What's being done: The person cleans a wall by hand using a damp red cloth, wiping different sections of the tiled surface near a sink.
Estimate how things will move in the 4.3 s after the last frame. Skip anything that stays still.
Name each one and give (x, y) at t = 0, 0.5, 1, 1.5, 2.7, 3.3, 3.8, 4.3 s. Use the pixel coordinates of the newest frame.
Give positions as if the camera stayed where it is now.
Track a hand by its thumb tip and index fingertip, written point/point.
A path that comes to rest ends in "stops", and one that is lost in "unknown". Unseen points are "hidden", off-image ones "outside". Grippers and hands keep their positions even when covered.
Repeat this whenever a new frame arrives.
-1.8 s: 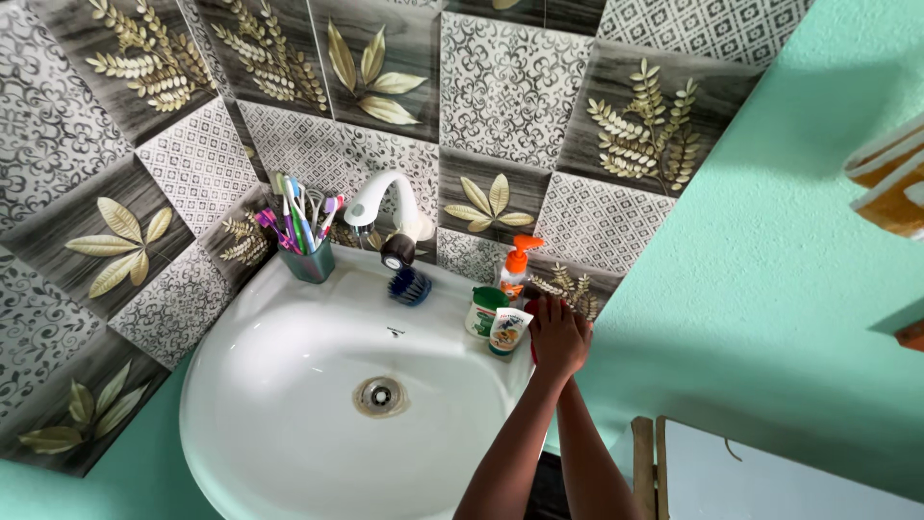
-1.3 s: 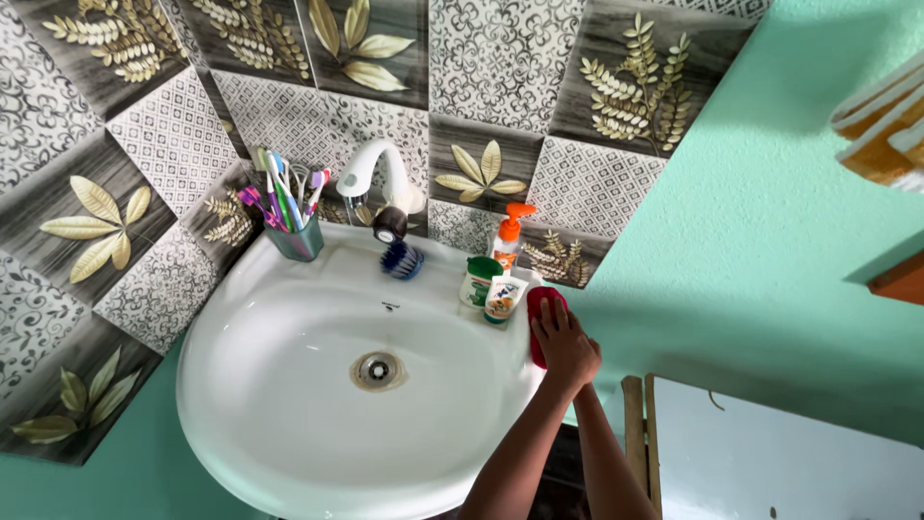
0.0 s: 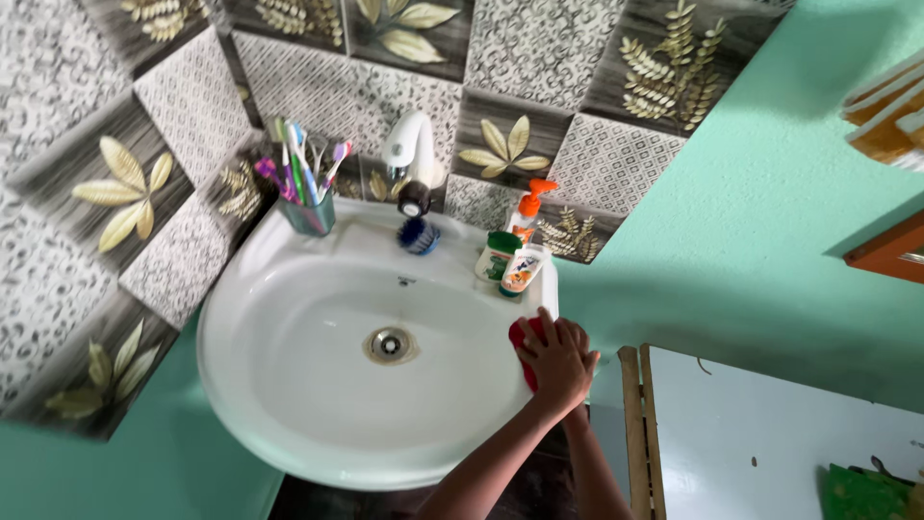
red and black cloth: (528, 347) (530, 366) (502, 400) (507, 428) (560, 324) (553, 400) (492, 457) (397, 473)
left hand: (596, 351)/(559, 318) (585, 395)/(549, 364) (548, 430)/(501, 398) (498, 471)/(507, 375) (559, 337)/(560, 305) (535, 406)/(544, 379) (472, 467)/(490, 423) (377, 490)/(400, 439)
right hand: (546, 349)/(559, 332) (538, 387)/(542, 366) (501, 415)/(507, 393) (498, 459)/(508, 386) (556, 341)/(574, 305) (542, 422)/(559, 386) (476, 481)/(503, 447) (408, 503)/(415, 455)

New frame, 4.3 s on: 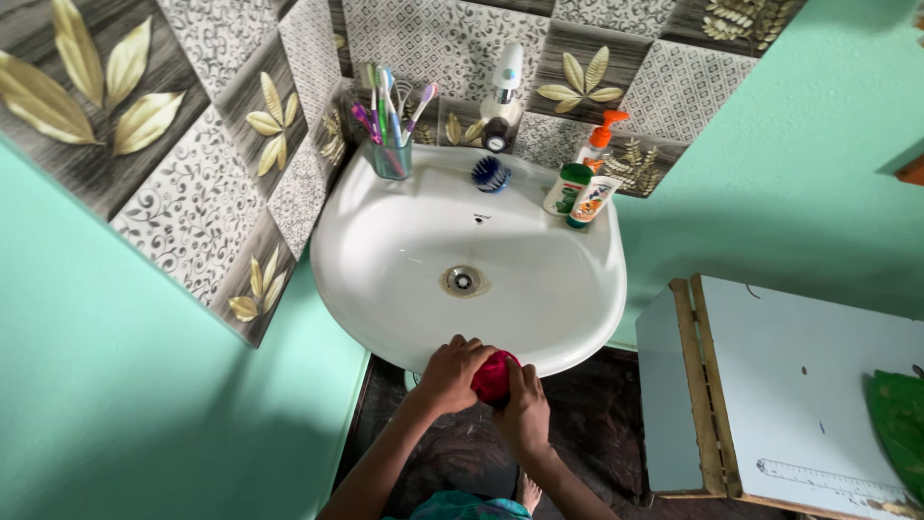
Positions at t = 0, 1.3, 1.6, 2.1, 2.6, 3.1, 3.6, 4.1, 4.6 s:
red and black cloth: (492, 377) (475, 365) (434, 360) (333, 262) (352, 186) (342, 199) (328, 254) (337, 287) (331, 233)
left hand: (474, 394)/(490, 350) (512, 391)/(438, 360) (445, 388)/(401, 359) (328, 285)/(308, 254) (343, 194)/(345, 166) (339, 215)/(336, 185) (331, 287)/(314, 247) (347, 321)/(315, 282) (321, 248)/(311, 214)
right hand: (505, 401)/(510, 358) (500, 372)/(460, 350) (453, 372)/(422, 343) (348, 276)/(336, 246) (345, 202)/(359, 165) (346, 216)/(337, 180) (333, 275)/(318, 239) (342, 310)/(316, 272) (339, 239)/(323, 210)

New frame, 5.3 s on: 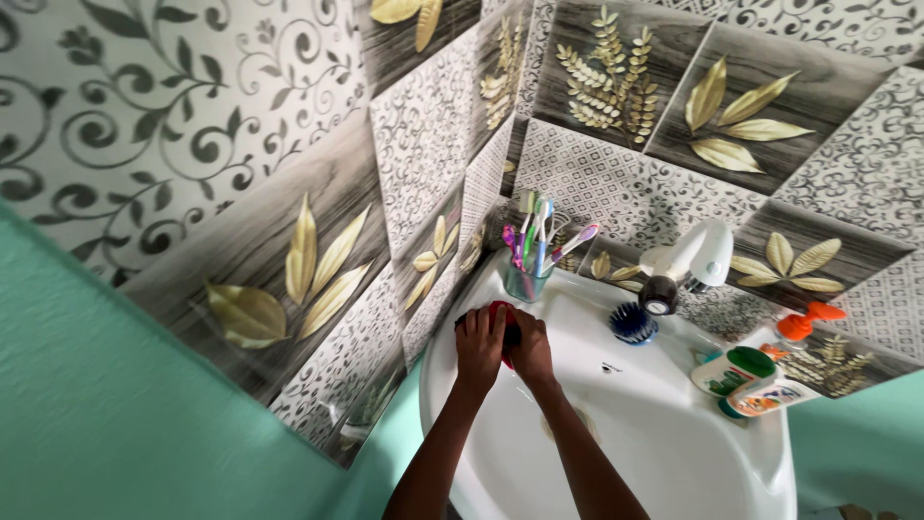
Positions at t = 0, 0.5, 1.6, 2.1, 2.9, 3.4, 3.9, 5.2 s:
red and black cloth: (505, 329) (580, 289) (562, 330) (592, 353) (665, 391) (797, 466) (775, 494) outside
left hand: (498, 332)/(500, 306) (575, 310)/(565, 279) (558, 358)/(546, 331) (583, 385)/(575, 356) (651, 427)/(650, 399) (781, 504)/(792, 457) (762, 519)/(761, 487) outside
right hand: (505, 331)/(508, 305) (579, 301)/(585, 278) (551, 337)/(554, 324) (586, 373)/(589, 344) (661, 422)/(668, 388) (772, 483)/(801, 452) (766, 504)/(785, 479) outside/(827, 519)

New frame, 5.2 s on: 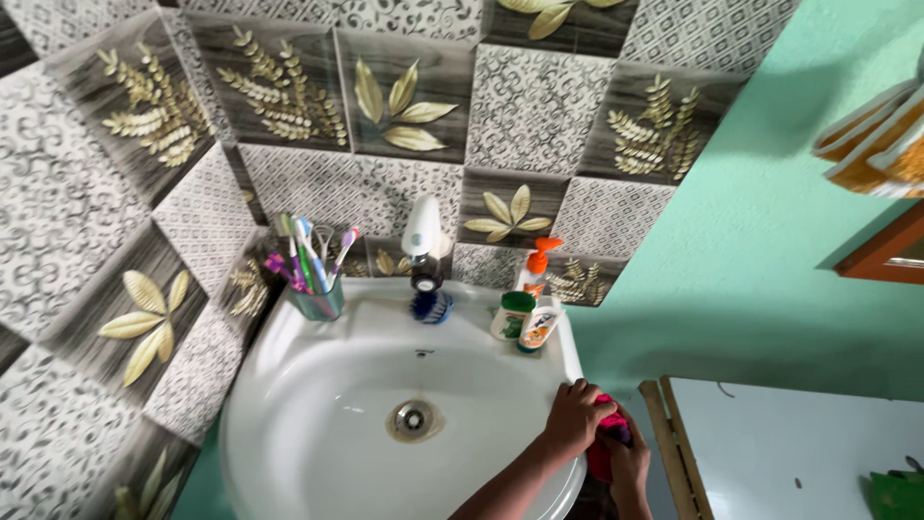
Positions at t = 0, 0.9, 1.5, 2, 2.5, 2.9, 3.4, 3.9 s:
red and black cloth: (606, 432) (559, 315) (562, 361) (574, 456) (505, 519) outside (270, 490) (276, 385)
left hand: (599, 417)/(612, 405) (585, 318)/(572, 299) (594, 368)/(585, 348) (581, 488)/(577, 446) outside/(490, 518) outside outside/(245, 489) (262, 397)/(248, 381)
right hand: (600, 433)/(615, 402) (584, 310)/(578, 297) (582, 364)/(589, 349) (591, 467)/(606, 444) outside/(525, 505) outside outside/(286, 465) (285, 393)/(294, 368)

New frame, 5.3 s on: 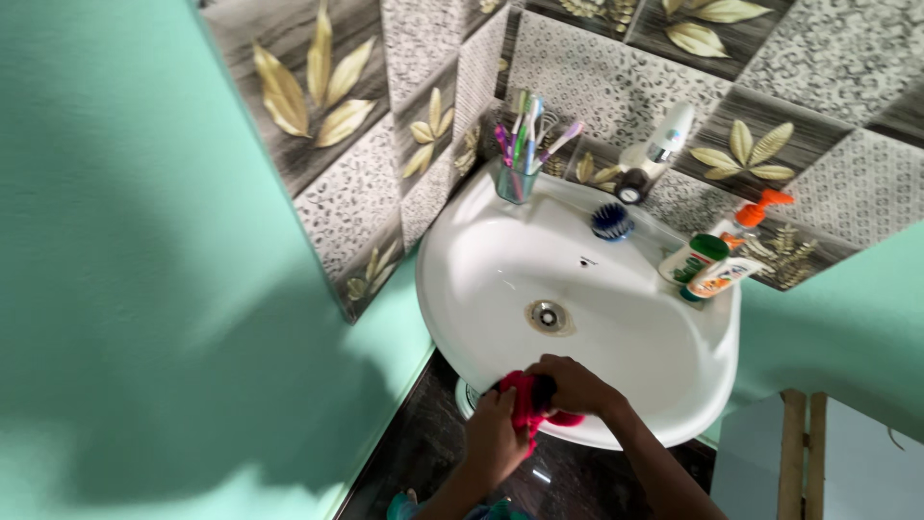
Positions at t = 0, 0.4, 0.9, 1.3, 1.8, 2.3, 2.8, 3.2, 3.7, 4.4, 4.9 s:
red and black cloth: (531, 402) (629, 453) (768, 481) (837, 475) (832, 443) (852, 447) (880, 461) (887, 465) (880, 449) (861, 425) (899, 314)
left hand: (530, 431)/(510, 389) (623, 480)/(617, 449) (758, 452)/(783, 449) (813, 435)/(845, 402) (769, 449)/(794, 381) (825, 401)/(797, 371) outside (885, 493)/outside outside (880, 464)/(909, 365) (883, 319)/(907, 275)
right hand: (548, 416)/(525, 375) (645, 457)/(631, 424) (769, 482)/(772, 460) (859, 493)/(877, 461) (902, 447)/(896, 431) (891, 493)/(910, 473) (917, 479)/outside outside (913, 477)/outside (883, 419)/outside outside

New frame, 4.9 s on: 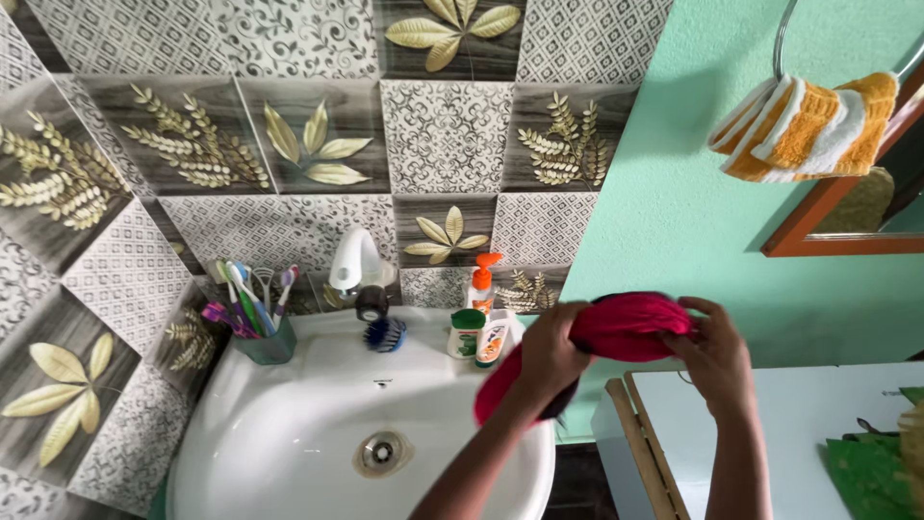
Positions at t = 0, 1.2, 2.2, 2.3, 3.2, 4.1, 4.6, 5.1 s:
red and black cloth: (606, 335) (649, 319) (617, 339) (618, 332) outside (542, 158) (567, 167) outside
left hand: (598, 345)/(589, 306) (617, 328)/(611, 303) (603, 378)/(621, 258) (607, 362)/(619, 245) outside (526, 174)/(545, 140) (550, 179)/(572, 147) (628, 10)/outside
right hand: (660, 334)/(688, 297) (680, 323)/(704, 280) (633, 355)/(629, 294) (636, 342)/(631, 289) (605, 16)/outside (571, 181)/(555, 145) (593, 180)/(583, 150) (667, 28)/outside

